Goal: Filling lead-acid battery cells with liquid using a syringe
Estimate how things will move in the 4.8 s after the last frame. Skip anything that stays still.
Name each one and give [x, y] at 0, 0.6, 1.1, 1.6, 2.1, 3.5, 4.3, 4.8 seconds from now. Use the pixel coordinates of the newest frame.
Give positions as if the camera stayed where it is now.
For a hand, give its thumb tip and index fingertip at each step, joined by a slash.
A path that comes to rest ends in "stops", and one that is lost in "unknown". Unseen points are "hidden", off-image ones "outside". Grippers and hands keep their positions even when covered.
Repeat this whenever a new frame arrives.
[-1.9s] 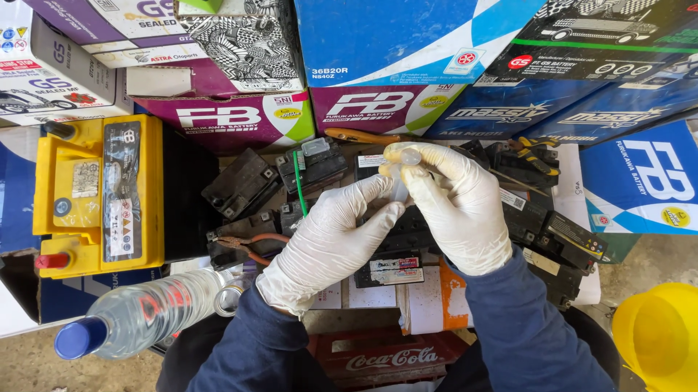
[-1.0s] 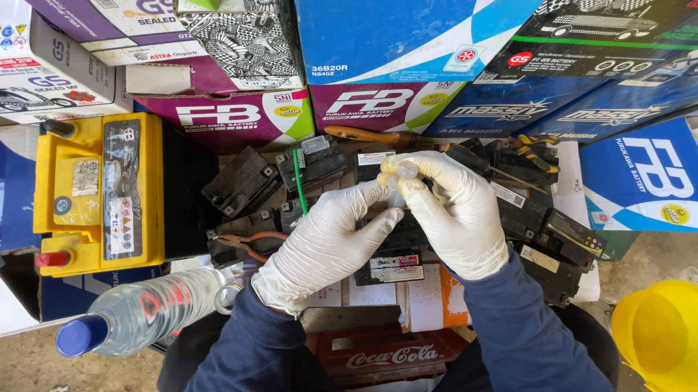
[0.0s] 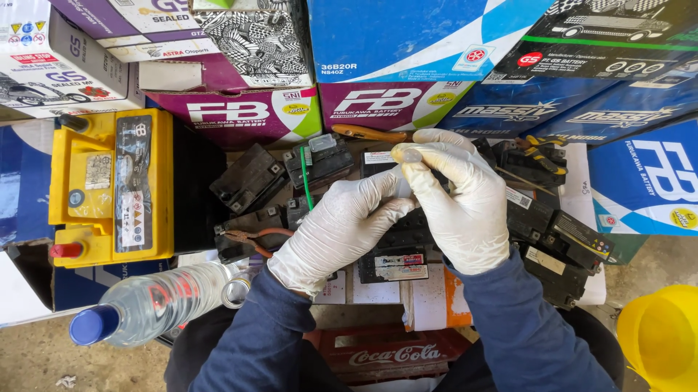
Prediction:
clear plastic syringe: [402, 182] [406, 179] [407, 178] [410, 177] [418, 172] [419, 166] [384, 203] [536, 370]
left hand: [411, 205]/[422, 184] [409, 204]/[420, 196] [410, 206]/[417, 196] [413, 207]/[423, 194] [417, 209]/[428, 179] [410, 212]/[421, 198] [416, 214]/[422, 193] [580, 335]/[629, 339]
right hand: [412, 162]/[402, 150] [414, 157]/[408, 144] [413, 149]/[410, 139] [419, 144]/[413, 133] [430, 134]/[421, 119] [433, 107]/[420, 97] [499, 282]/[500, 225] [527, 330]/[495, 311]

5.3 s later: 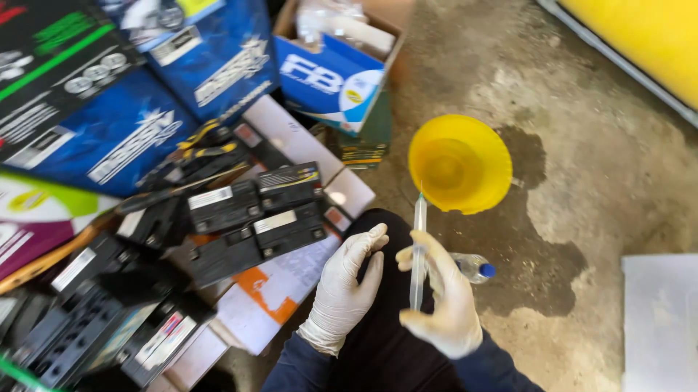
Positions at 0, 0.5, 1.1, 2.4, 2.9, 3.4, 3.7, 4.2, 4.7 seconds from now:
clear plastic syringe: [419, 256] [447, 213] [442, 210] outside outside outside outside outside outside
left hand: [377, 255]/[382, 226] [426, 240]/[435, 221] [420, 238]/[428, 217] outside outside outside outside outside outside
right hand: [397, 317]/[415, 233] [429, 228]/[441, 202] [433, 224]/[432, 214] outside outside outside outside outside outside

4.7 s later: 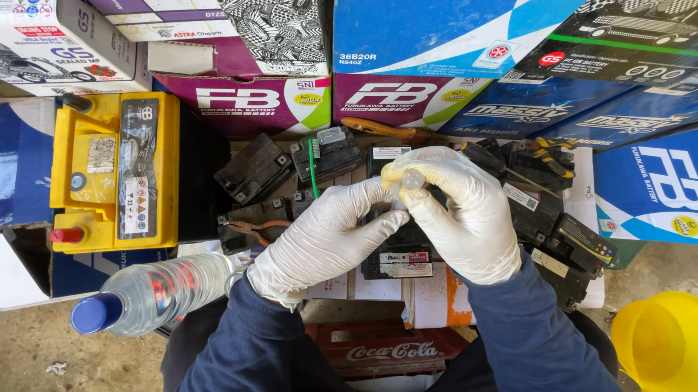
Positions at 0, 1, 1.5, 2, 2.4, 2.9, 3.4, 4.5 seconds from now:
clear plastic syringe: [404, 193] [398, 188] [401, 187] [402, 187] [405, 187] [415, 184] [420, 179] [439, 170]
left hand: [405, 217]/[419, 196] [405, 209]/[415, 194] [410, 208]/[418, 191] [409, 210]/[417, 194] [412, 210]/[428, 195] [411, 194]/[435, 163] [417, 191]/[436, 162] [420, 195]/[446, 173]
right hand: [406, 182]/[391, 177] [401, 168]/[391, 150] [405, 160]/[398, 147] [408, 159]/[403, 145] [412, 166]/[409, 152] [422, 176]/[411, 162] [427, 164]/[421, 147] [463, 120]/[454, 103]

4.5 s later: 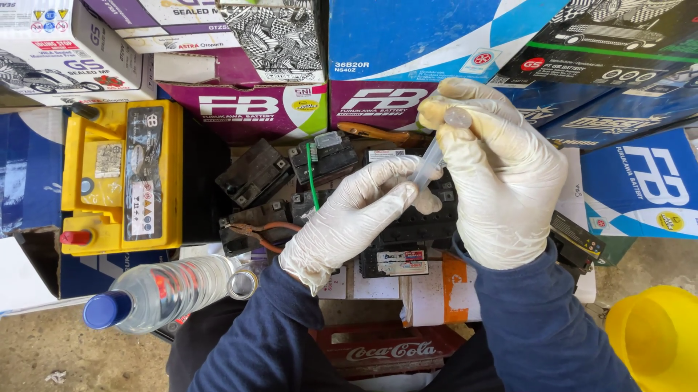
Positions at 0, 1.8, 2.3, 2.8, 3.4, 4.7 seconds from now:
clear plastic syringe: [428, 166] [359, 329] [281, 363] [274, 361] [283, 346] [386, 258]
left hand: [411, 190]/[435, 169] [305, 380]/[320, 343] [277, 366]/[277, 337] [265, 365]/[267, 330] [257, 371]/[257, 337] [360, 268]/[370, 223]
right hand: [447, 119]/[439, 104] [487, 331]/[460, 323] unknown

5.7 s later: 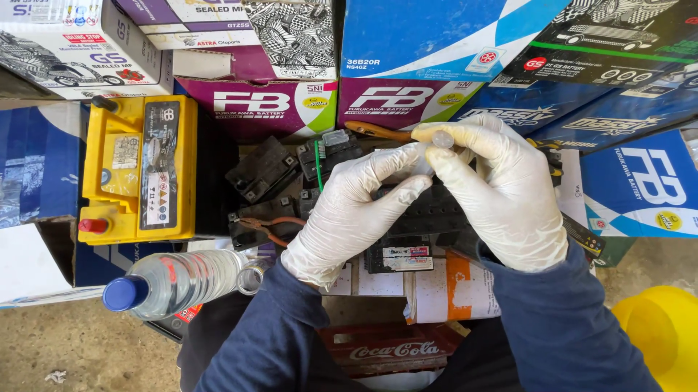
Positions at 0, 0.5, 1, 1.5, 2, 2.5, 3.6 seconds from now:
left hand: [424, 183]/[434, 153] [421, 184]/[430, 160] [415, 188]/[424, 161] [415, 188]/[422, 172] [419, 187]/[428, 169] [417, 184]/[427, 161] [418, 179]/[423, 166]
right hand: [433, 153]/[420, 131] [426, 153]/[413, 131] [416, 160]/[409, 133] [422, 165]/[407, 137] [428, 162]/[412, 139] [429, 150]/[409, 135] [418, 135]/[416, 123]

